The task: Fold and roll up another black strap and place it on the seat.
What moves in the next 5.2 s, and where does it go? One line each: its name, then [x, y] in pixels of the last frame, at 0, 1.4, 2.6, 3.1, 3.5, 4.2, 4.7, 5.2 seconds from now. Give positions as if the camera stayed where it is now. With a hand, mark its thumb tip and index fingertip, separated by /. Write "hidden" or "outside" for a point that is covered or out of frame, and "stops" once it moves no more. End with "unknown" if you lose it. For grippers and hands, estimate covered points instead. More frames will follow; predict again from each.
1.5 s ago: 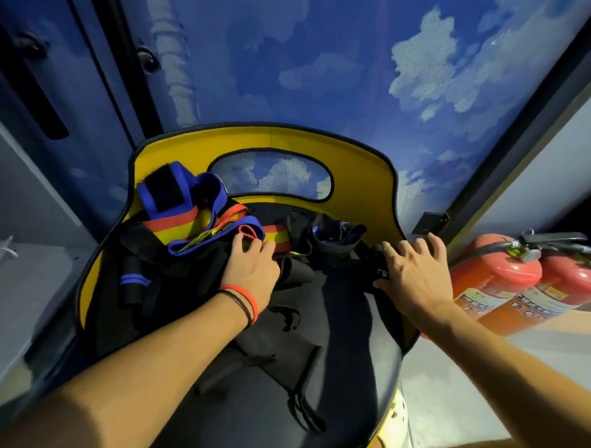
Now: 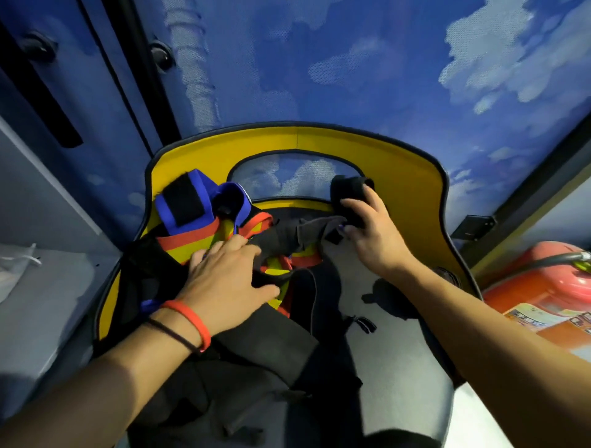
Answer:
black XUEYING wrist wrap: [272, 337] [333, 262] [376, 368] [360, 370] stops
black wrist wrap with orange logo: hidden hidden [248, 317] [264, 307] [310, 299] [316, 261] [328, 257] [319, 277]
loosely curled black wrap: [349, 199] [353, 221] stops
left hand: [282, 280]/[263, 239] [318, 256]/[316, 248] [238, 292]/[241, 279] [260, 277]/[266, 265] [281, 247]/[290, 246] [297, 254]/[296, 242] [270, 267]/[274, 247] [312, 264]/[294, 278]
right hand: [348, 230]/[342, 208] [349, 260]/[333, 279] [378, 323]/[373, 330] [357, 349]/[303, 316] [331, 285]/[325, 293] [333, 268]/[338, 273] [368, 256]/[367, 255] [317, 280]/[316, 269]

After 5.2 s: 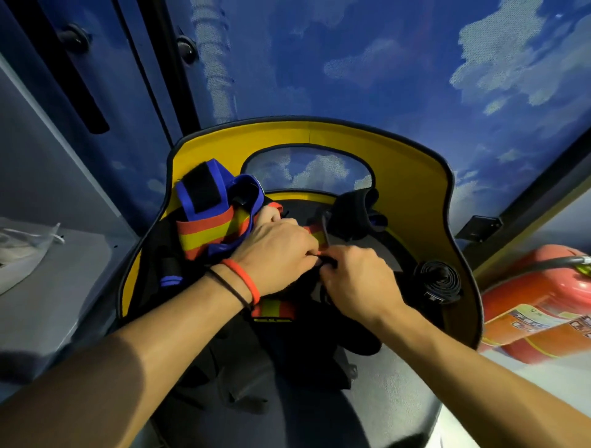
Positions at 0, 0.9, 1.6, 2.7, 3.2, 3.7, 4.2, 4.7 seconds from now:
black wrist wrap with orange logo: [323, 259] [282, 250] [315, 228] [355, 209] [352, 228] stops
blue wrist wrap: [217, 194] [217, 194] [217, 194] [217, 194] [217, 194] [248, 212] [255, 207] [251, 206]
black wrist wrap with blue stripes: [171, 279] [171, 279] [171, 279] [171, 279] [171, 279] [171, 279] [171, 279] [247, 257]
left hand: [318, 250]/[300, 262] [270, 249]/[276, 231] [277, 236]/[286, 215] [258, 213]/[264, 201] [180, 271]/[194, 260] [208, 309]/[224, 284] [219, 299]/[225, 283] [246, 271]/[243, 254]
right hand: [322, 266]/[322, 256] [334, 251]/[344, 212] [356, 221]/[352, 223] [362, 197]/[369, 194] [239, 294]/[242, 228] [308, 229]/[321, 235] [310, 230]/[319, 230] [324, 244]/[313, 233]

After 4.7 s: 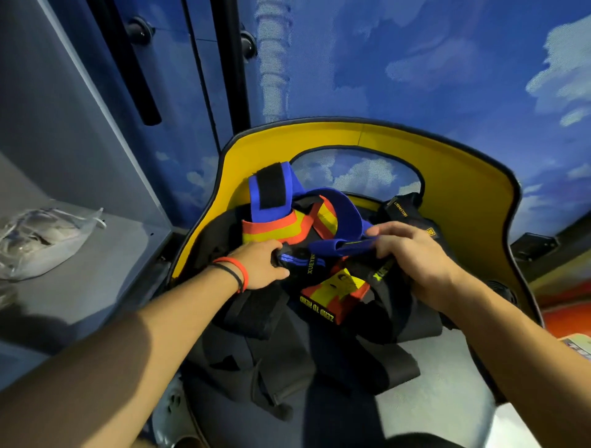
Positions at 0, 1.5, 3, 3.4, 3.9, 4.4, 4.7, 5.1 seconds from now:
black XUEYING wrist wrap: [392, 309] [352, 275] [349, 297] [355, 308] [341, 293] [354, 294] [361, 299] [384, 303]
second black XUEYING wrist wrap: [254, 314] [254, 314] [254, 314] [265, 306] [299, 207] [317, 208] [337, 232] [327, 240]
blue wrist wrap: [323, 212] hidden [307, 158] stops
black wrist wrap with blue stripes: [300, 261] [299, 208] [352, 207] stops
left hand: [289, 273]/[285, 254] [290, 181]/[302, 155] [280, 284]/[259, 286] [268, 301]/[265, 270] [294, 224]/[299, 194] [310, 190]/[326, 185] [334, 254]/[346, 202] [316, 224]/[317, 204]
right hand: [377, 254]/[365, 241] [349, 209]/[344, 194] [340, 273]/[335, 241] [344, 272]/[355, 257] [336, 249]/[327, 236] [345, 247]/[333, 238] [345, 255]/[341, 245] [364, 264]/[361, 259]

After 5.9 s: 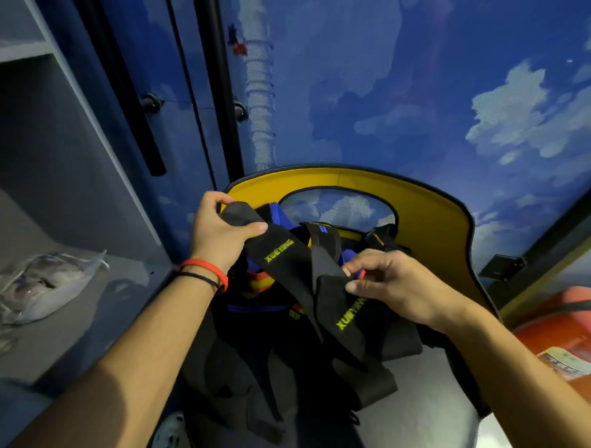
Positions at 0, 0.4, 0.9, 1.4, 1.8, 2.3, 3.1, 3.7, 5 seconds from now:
black XUEYING wrist wrap: [349, 319] [363, 314] [331, 288] [327, 287] [320, 291] [325, 283] [319, 290] [323, 279] [344, 343]
second black XUEYING wrist wrap: [277, 259] [263, 258] [310, 209] [304, 208] [306, 209] hidden hidden hidden hidden
left hand: [272, 226]/[237, 203] [267, 221]/[238, 202] [307, 219]/[308, 218] [300, 222]/[308, 219] [304, 213]/[308, 213] [295, 204]/[305, 200] [316, 209]/[321, 214] [306, 213]/[281, 208] [339, 285]/[316, 244]
right hand: [346, 288]/[342, 281] [371, 276]/[361, 266] [342, 240]/[336, 235] [338, 238]/[337, 231] [322, 248]/[336, 217] [336, 234]/[331, 216] [335, 236]/[325, 264] [338, 278]/[329, 287] [359, 370]/[356, 383]

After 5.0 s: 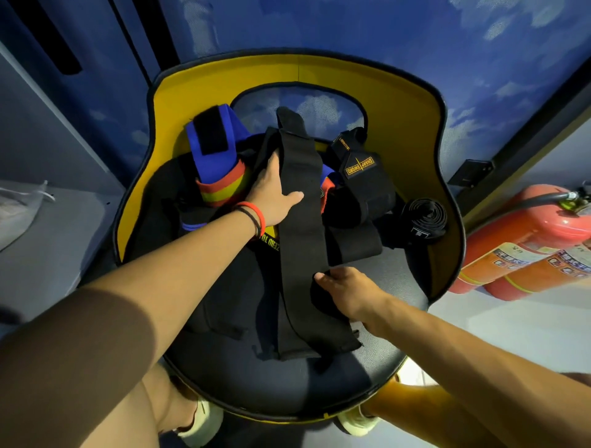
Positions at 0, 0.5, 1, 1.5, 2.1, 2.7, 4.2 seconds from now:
black XUEYING wrist wrap: [305, 249] [309, 255] [314, 261] [308, 269] [308, 257] [310, 260] [310, 251]
left hand: [300, 193]/[274, 151] [290, 278]/[284, 285] [301, 357]/[298, 329] [291, 368]/[291, 317] [282, 353]/[294, 320] [313, 360]/[308, 352] [310, 334]/[307, 335]
right hand: [318, 272]/[316, 284] [324, 285]/[332, 304] [350, 326]/[352, 332] [330, 330]/[341, 340] [312, 352]/[320, 337] [336, 357]/[332, 345] [332, 354]/[331, 331]

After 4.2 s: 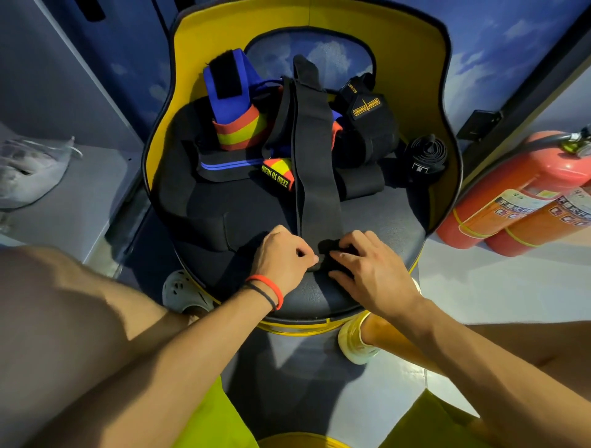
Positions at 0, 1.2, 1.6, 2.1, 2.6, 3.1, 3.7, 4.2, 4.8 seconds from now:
black XUEYING wrist wrap: [317, 180] [314, 191] [313, 193] [315, 193] [312, 191] [312, 183] [314, 192] [318, 207] [321, 216]
left hand: [315, 254]/[313, 254] [316, 270]/[310, 263] [318, 262]/[306, 265] [304, 241]/[298, 253] [303, 243]/[285, 237] [308, 237]/[296, 243] [307, 179]/[296, 181] [300, 187]/[284, 171] [303, 200]/[302, 195]
right hand: [335, 269]/[335, 253] [336, 263]/[333, 257] [334, 273]/[328, 254] [334, 270]/[327, 256] [331, 253]/[328, 245] [331, 248]/[325, 242] [329, 257]/[327, 241] [333, 265]/[325, 255] [332, 266]/[321, 258]

